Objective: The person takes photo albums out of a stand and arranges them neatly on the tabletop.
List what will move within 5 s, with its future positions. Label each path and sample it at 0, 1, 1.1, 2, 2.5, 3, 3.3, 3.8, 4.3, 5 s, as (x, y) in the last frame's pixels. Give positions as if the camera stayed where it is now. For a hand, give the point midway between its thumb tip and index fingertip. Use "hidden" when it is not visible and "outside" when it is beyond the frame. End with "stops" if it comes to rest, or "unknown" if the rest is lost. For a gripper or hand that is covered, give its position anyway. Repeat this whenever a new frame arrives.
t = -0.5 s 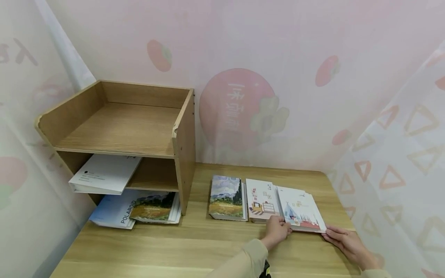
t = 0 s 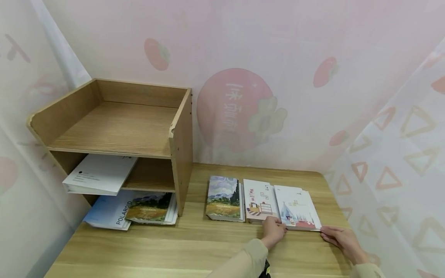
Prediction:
left hand: (279, 225) (277, 226) (274, 223) (235, 210) (227, 212) (218, 213) (211, 214) (185, 218) (161, 219) (117, 217)
right hand: (315, 227) (318, 225) (318, 226) (274, 229) (266, 230) (251, 232) (245, 231) (229, 231) (212, 229) (178, 225)

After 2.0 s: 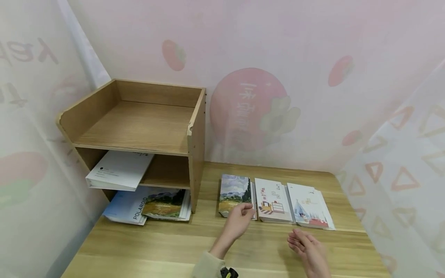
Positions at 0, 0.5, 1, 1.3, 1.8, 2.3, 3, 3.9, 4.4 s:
left hand: (249, 207) (240, 210) (232, 210) (225, 211) (200, 214) (176, 214) (136, 212) (86, 179) (93, 181)
right hand: (287, 227) (278, 229) (264, 229) (258, 228) (242, 228) (226, 225) (194, 221) (163, 194) (145, 191)

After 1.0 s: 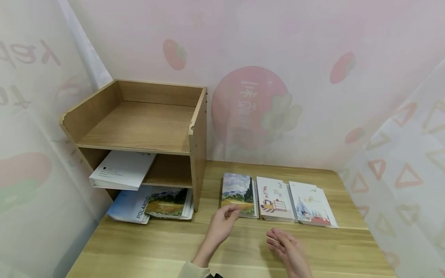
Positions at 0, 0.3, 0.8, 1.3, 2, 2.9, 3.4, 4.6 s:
left hand: (234, 208) (227, 209) (202, 212) (179, 213) (139, 211) (90, 179) (97, 180) (104, 177)
right hand: (267, 228) (260, 226) (244, 227) (228, 224) (196, 220) (166, 193) (148, 190) (133, 184)

